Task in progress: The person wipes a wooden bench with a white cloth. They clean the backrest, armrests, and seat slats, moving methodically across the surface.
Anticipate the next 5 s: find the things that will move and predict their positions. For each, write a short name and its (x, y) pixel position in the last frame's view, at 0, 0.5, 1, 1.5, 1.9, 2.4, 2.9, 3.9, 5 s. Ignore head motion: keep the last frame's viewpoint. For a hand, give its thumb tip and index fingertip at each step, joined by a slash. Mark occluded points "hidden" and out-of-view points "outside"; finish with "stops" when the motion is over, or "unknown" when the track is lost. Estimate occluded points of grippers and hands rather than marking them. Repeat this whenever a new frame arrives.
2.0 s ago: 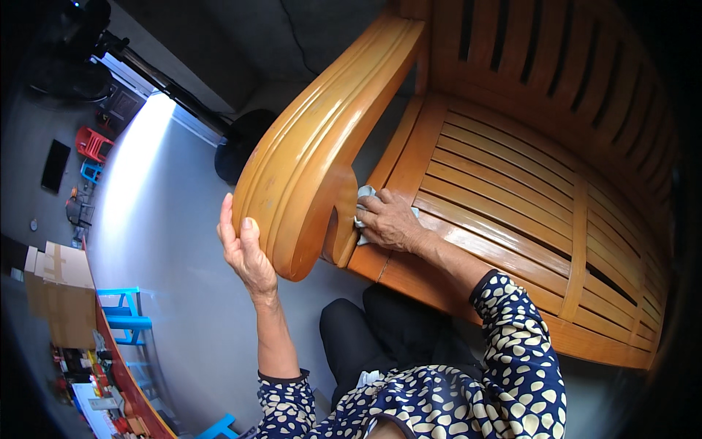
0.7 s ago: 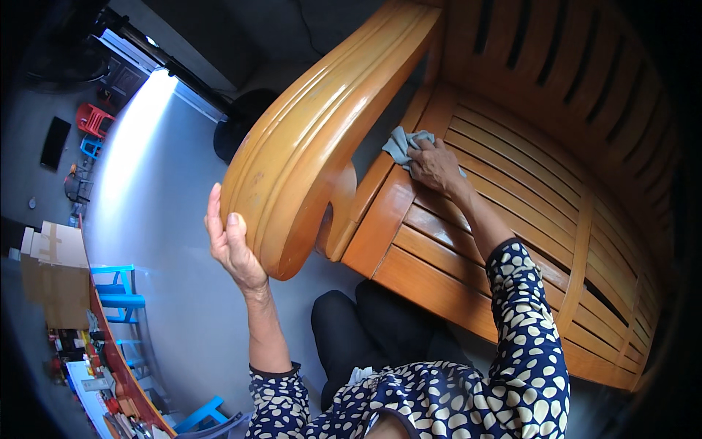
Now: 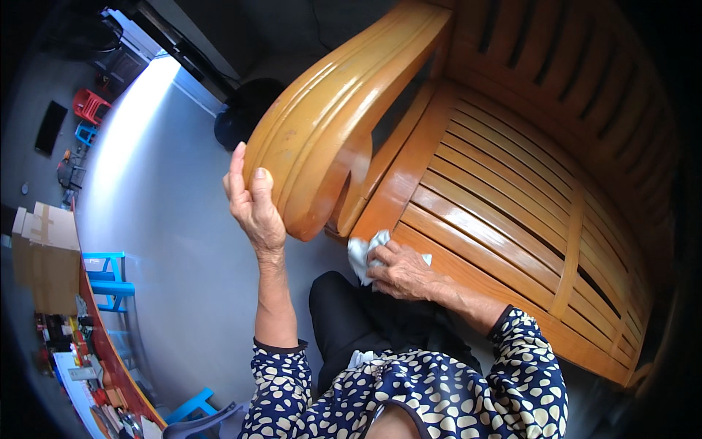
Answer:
white cloth: (370, 256) (360, 218) (348, 225) (356, 251) (337, 259) (347, 287) (258, 171) (278, 183) (244, 198)
left hand: (257, 170)/(242, 146) (264, 171)/(246, 148) (268, 169)/(247, 146) (259, 222)/(252, 207) (318, 263)/(320, 262) (335, 293)/(340, 265) (285, 209)/(257, 184) (302, 218)/(287, 182) (258, 209)/(231, 199)
right hand: (378, 278)/(370, 266) (339, 244)/(333, 225) (329, 248)/(322, 235) (365, 262)/(353, 249) (366, 226)/(362, 224) (350, 259)/(346, 242) (355, 223)/(360, 176) (339, 141)/(330, 114) (344, 135)/(334, 104)

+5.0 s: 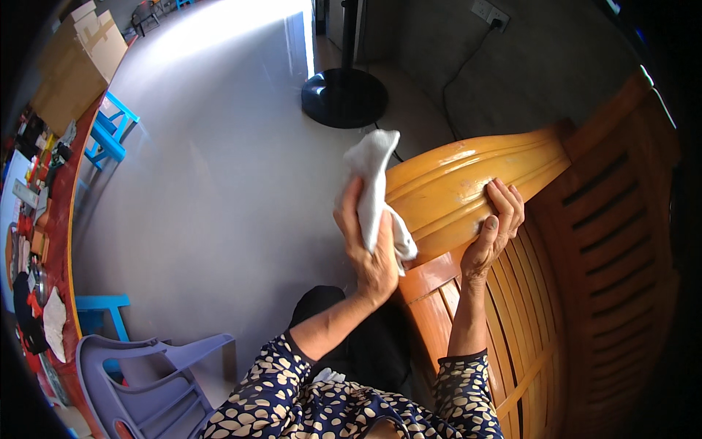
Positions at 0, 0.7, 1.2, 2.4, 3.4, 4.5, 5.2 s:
white cloth: (375, 192) (430, 276) (388, 251) (370, 238) (415, 294) (541, 179) (483, 242)
left hand: (383, 213)/(358, 181) (426, 242)/(416, 223) (402, 240)/(391, 222) (390, 216)/(396, 212) (396, 285)/(421, 282) (431, 242)/(469, 195) (461, 289)/(492, 269)
right hand: (494, 217)/(490, 183) (501, 223)/(494, 183) (498, 221)/(492, 184) (499, 215)/(491, 181) (403, 311)/(420, 289) (539, 187)/(547, 174) (466, 262)/(481, 241)

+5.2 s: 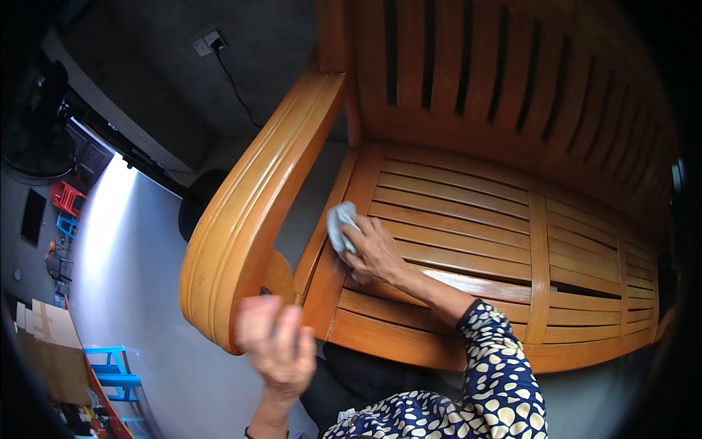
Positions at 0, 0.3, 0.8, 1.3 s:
white cloth: (344, 229) (353, 234) (362, 162) (342, 190)
left hand: (305, 324)/(289, 302) (353, 302)/(344, 274) stops
right hand: (347, 259)/(341, 232) (363, 253)/(356, 232) (364, 168)/(367, 152) (351, 212)/(343, 197)

